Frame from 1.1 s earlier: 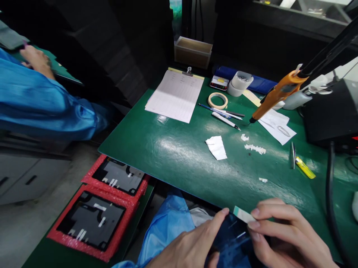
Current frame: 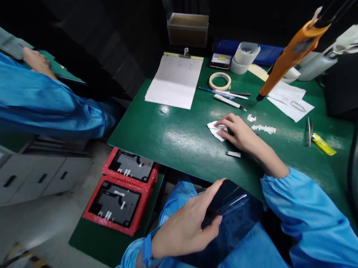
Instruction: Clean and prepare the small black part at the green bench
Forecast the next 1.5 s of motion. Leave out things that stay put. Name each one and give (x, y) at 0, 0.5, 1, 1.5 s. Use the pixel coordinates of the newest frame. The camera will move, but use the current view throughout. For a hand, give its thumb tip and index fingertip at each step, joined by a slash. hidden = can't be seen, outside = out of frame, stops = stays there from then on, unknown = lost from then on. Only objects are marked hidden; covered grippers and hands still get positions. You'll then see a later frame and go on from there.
white wiping cloth: (217, 130) (227, 177) (235, 179) (240, 165)
right hand: (217, 131)/(212, 128) (228, 175)/(228, 179) (218, 176)/(233, 185) (231, 159)/(236, 169)

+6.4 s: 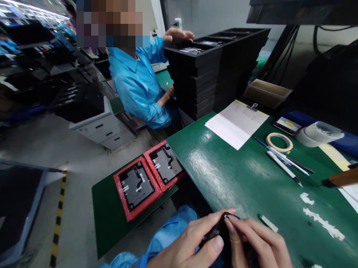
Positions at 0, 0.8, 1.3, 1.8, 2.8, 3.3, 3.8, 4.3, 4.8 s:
glossy black flat part: (224, 240) (244, 256) (247, 256) (249, 258) outside outside outside outside outside
left hand: (224, 240)/(228, 210) (246, 249)/(256, 230) (246, 250)/(260, 232) (250, 256)/(266, 236) (251, 265)/(267, 244) outside/(272, 251) outside/(270, 251) outside/(270, 255) outside/(270, 256)
right hand: (232, 218)/(230, 217) (252, 227)/(250, 235) (256, 231)/(253, 239) (257, 233)/(256, 243) (262, 240)/(262, 250) (267, 248)/(266, 257) (270, 253)/(269, 261) (267, 257)/(266, 262) (266, 259)/outside

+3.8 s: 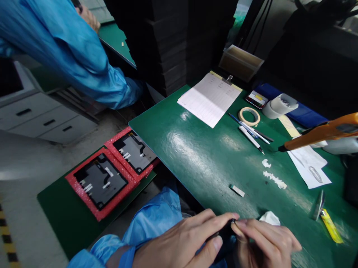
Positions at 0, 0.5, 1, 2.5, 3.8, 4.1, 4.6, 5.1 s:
glossy black flat part: (227, 241) (227, 243) (227, 244) (230, 247) (232, 248) (231, 247) (229, 244) (225, 240)
left hand: (223, 242)/(239, 214) (220, 248)/(238, 217) (219, 249)/(238, 218) (221, 256)/(240, 220) (222, 256)/(240, 222) (223, 253)/(241, 222) (221, 251)/(237, 217) (221, 239)/(241, 214)
right hand: (240, 221)/(238, 224) (236, 223)/(235, 225) (236, 225)/(236, 233) (242, 221)/(242, 240) (247, 222)/(241, 245) (247, 223)/(244, 247) (242, 219)/(238, 233) (238, 219)/(232, 223)

